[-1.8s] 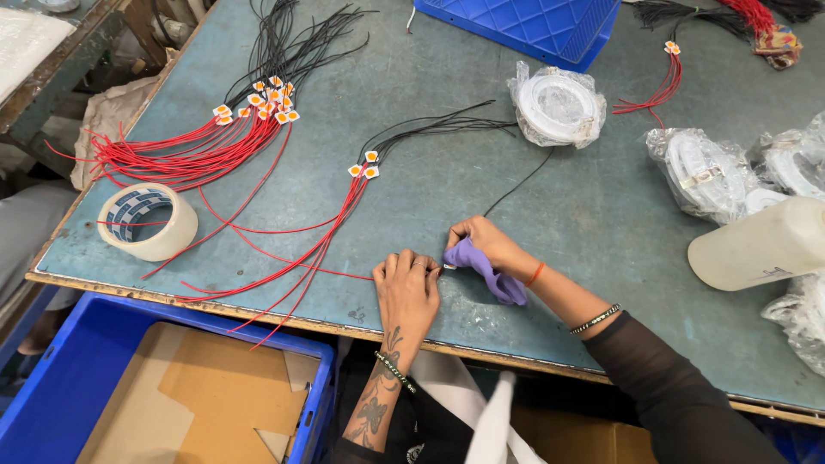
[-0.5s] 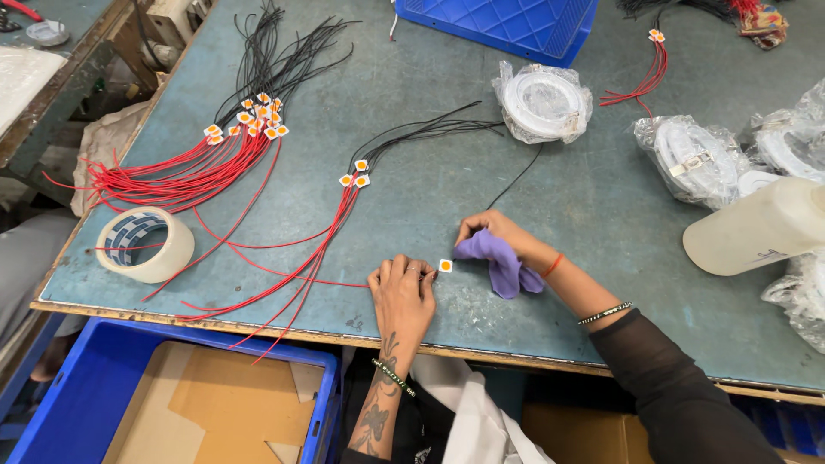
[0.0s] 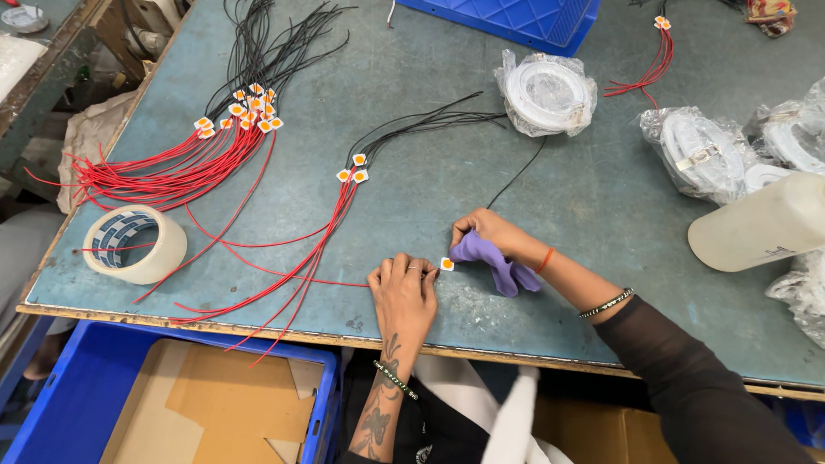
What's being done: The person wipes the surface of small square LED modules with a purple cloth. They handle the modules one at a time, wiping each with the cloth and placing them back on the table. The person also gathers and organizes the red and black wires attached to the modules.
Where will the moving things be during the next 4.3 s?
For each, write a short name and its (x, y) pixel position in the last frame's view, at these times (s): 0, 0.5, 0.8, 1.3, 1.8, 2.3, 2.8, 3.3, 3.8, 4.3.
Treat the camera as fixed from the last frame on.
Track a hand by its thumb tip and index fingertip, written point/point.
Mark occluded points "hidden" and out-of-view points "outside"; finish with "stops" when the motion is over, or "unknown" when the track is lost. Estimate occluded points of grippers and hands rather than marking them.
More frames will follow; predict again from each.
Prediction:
purple cloth: (495, 262) (497, 264) (491, 238) (469, 242) (465, 240) (460, 238) (474, 229) (475, 228) (473, 232) (471, 221)
square LED module with wires: (447, 264) (447, 264) (457, 270) (464, 275) stops
square LED module with wires: hidden hidden hidden hidden (395, 232) (421, 234) (431, 233) stops
left hand: (433, 274)/(428, 271) (431, 273)/(426, 271) (441, 278)/(438, 276) (365, 212)/(357, 206) (390, 237)/(388, 233) (416, 247)/(415, 243) stops
right hand: (458, 254)/(460, 253) (461, 260)/(460, 257) (457, 217)/(457, 220) (434, 225)/(438, 228) (426, 218)/(430, 224) (429, 225)/(425, 227) (438, 232)/(439, 226) (443, 227)/(440, 227) (441, 231)/(441, 231) (439, 207)/(436, 209)

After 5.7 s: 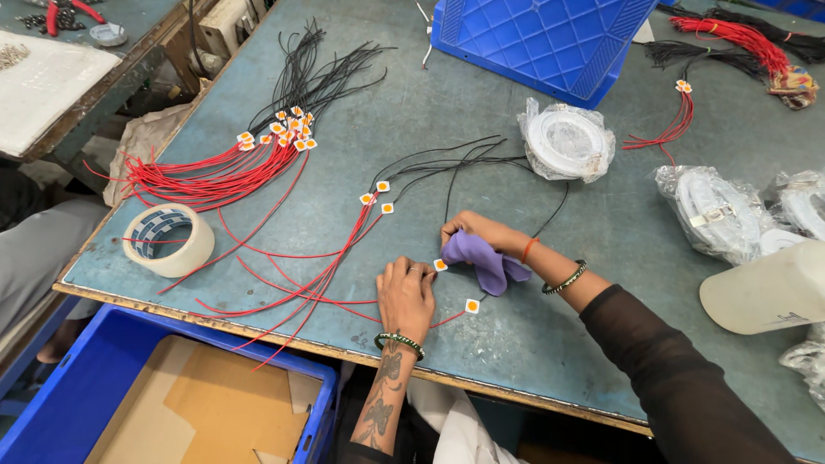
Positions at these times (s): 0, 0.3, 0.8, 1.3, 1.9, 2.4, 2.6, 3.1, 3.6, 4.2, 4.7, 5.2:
purple cloth: (483, 259) (482, 262) (476, 256) (487, 246) (475, 247) (476, 244) (484, 238) (491, 237) (477, 244) (482, 242) (466, 262) (467, 263)
square LED module with wires: (440, 264) (440, 265) (439, 264) (464, 284) (458, 290) stops
square LED module with wires: (387, 208) (387, 208) (387, 208) (387, 208) (387, 208) (387, 208) (387, 208) (387, 208) (387, 208) (392, 213) (422, 263) (421, 263)
left hand: (431, 274)/(428, 273) (429, 275)/(428, 273) (426, 275)/(425, 272) (441, 290)/(443, 286) (356, 217)/(353, 209) (471, 245)/(464, 243) (489, 260)/(479, 256) (481, 257)/(475, 252) (369, 227)/(362, 218) (370, 225)/(370, 217) (405, 273)/(401, 269) (414, 273)/(411, 270)
right hand: (451, 253)/(451, 255) (450, 254)/(449, 256) (449, 238)/(447, 240) (472, 213)/(458, 217) (456, 212)/(444, 214) (458, 203)/(449, 213) (464, 204)/(452, 208) (474, 199)/(468, 203) (465, 206)/(462, 212) (467, 201)/(458, 210) (440, 245)/(432, 245) (433, 259)/(434, 260)

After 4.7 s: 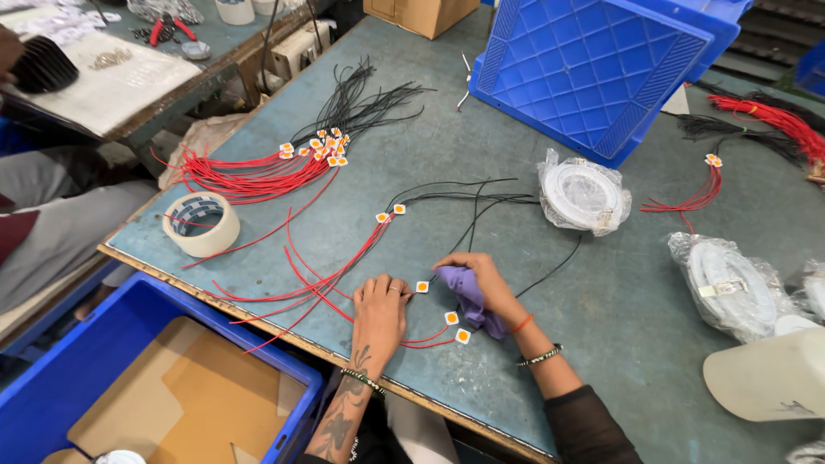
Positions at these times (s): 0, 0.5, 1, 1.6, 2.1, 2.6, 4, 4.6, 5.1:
right hand: (446, 275)/(439, 274) (438, 288)/(439, 290) (442, 293)/(449, 292) (439, 292)/(447, 291) (441, 284)/(445, 286) (441, 289)/(445, 289) (449, 275)/(451, 276) (447, 290)/(448, 289) (447, 289)/(447, 290)

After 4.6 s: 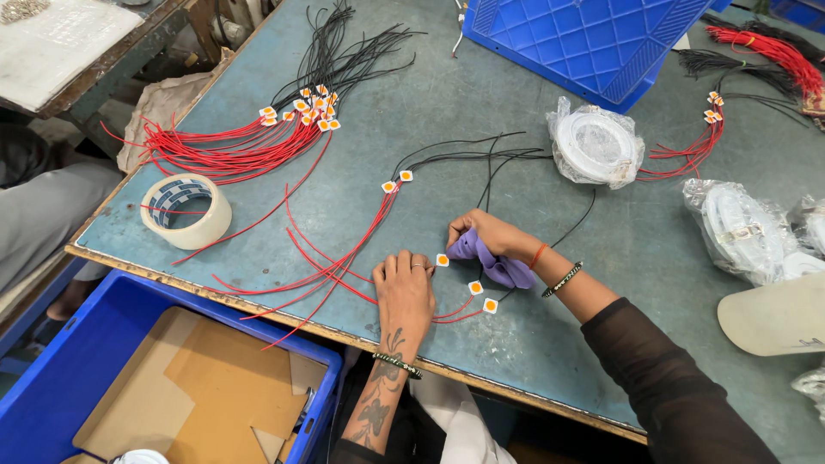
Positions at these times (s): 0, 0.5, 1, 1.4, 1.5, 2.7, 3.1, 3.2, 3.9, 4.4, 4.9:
square LED module with wires: (442, 260) (441, 260) (441, 260) (441, 260) (441, 260) (441, 260) (441, 258) (441, 259) (455, 270) stops
square LED module with wires: (406, 175) (406, 175) (406, 175) (406, 175) (406, 175) (406, 175) (406, 175) (406, 175) (406, 175) (406, 175) (414, 202)
pair of wired square LED modules: (389, 187) (389, 187) (389, 187) (389, 187) (389, 187) (389, 187) (389, 187) (389, 187) (389, 187) (375, 184) (382, 202)
left hand: (431, 270)/(427, 266) (430, 272)/(426, 266) (429, 270)/(425, 265) (429, 271)/(424, 266) (429, 271)/(424, 265) (428, 271)/(425, 266) (427, 268)/(422, 263) (426, 268)/(422, 263) (431, 280)/(432, 275) (370, 192)/(366, 186) (379, 215)/(380, 209)
right hand: (455, 254)/(455, 253) (455, 254)/(455, 255) (452, 254)/(455, 254) (449, 254)/(454, 254) (449, 253)/(454, 253) (450, 249)/(451, 252) (453, 228)/(454, 233) (464, 221)/(462, 223) (491, 232)/(481, 237) (480, 228)/(471, 234) (475, 227)/(467, 235)

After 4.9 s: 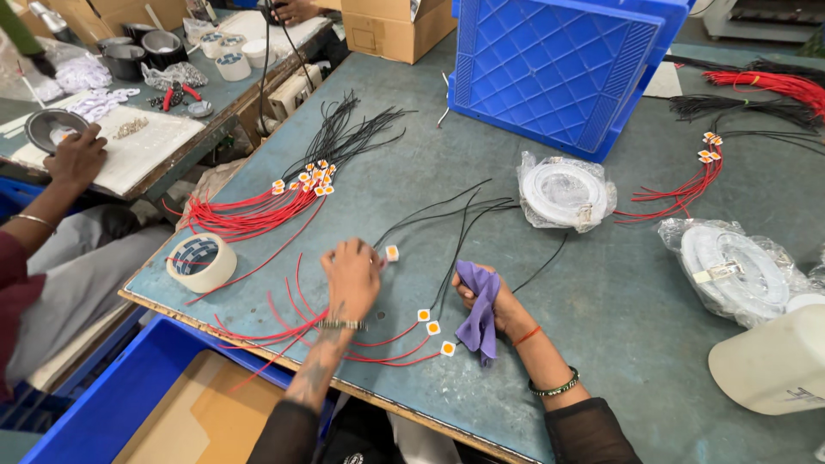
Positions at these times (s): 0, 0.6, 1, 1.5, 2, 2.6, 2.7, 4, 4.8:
square LED module with wires: (392, 253) (407, 291) (408, 294) (393, 286) (403, 291) (409, 296) (409, 295) (416, 299) (419, 299)
pair of wired square LED modules: (369, 254) (370, 276) stops
left hand: (374, 266)/(374, 261) (393, 307)/(390, 301) (397, 309)/(393, 305) (379, 304)/(374, 299) (396, 309)/(390, 304) (404, 321)/(415, 308) (403, 322)/(416, 309) (409, 324)/(425, 309) (410, 326)/(424, 310)
right hand: (463, 276)/(457, 283) (474, 278)/(468, 287) (477, 281)/(470, 289) (476, 282)/(470, 289) (474, 292)/(469, 288) (451, 289)/(452, 294) (438, 292)/(441, 292) (439, 301)/(446, 298) (438, 300)/(441, 298)

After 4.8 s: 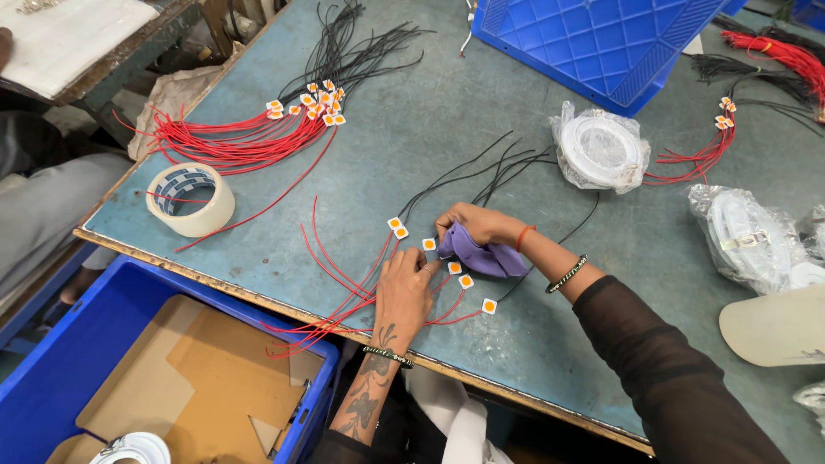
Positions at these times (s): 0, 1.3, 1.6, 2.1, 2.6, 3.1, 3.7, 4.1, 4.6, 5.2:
purple cloth: (480, 253) (484, 248) (483, 256) (489, 243) (493, 248) (489, 254) (487, 251) (491, 248) (485, 243) (463, 248)
left hand: (423, 278)/(439, 262) (427, 281)/(442, 261) (427, 285)/(443, 265) (425, 280)/(441, 262) (426, 280)/(442, 262) (424, 281)/(442, 262) (423, 274)/(441, 258) (427, 274)/(440, 260) (435, 281)/(442, 269) (413, 270)/(419, 251)
right hand: (446, 251)/(449, 249) (453, 255)/(452, 251) (455, 256)/(456, 252) (455, 232)/(458, 231) (460, 248)/(461, 246) (455, 247)/(461, 244) (452, 242)/(460, 239) (459, 242)/(465, 239) (454, 225)/(465, 230) (432, 243)/(436, 236)

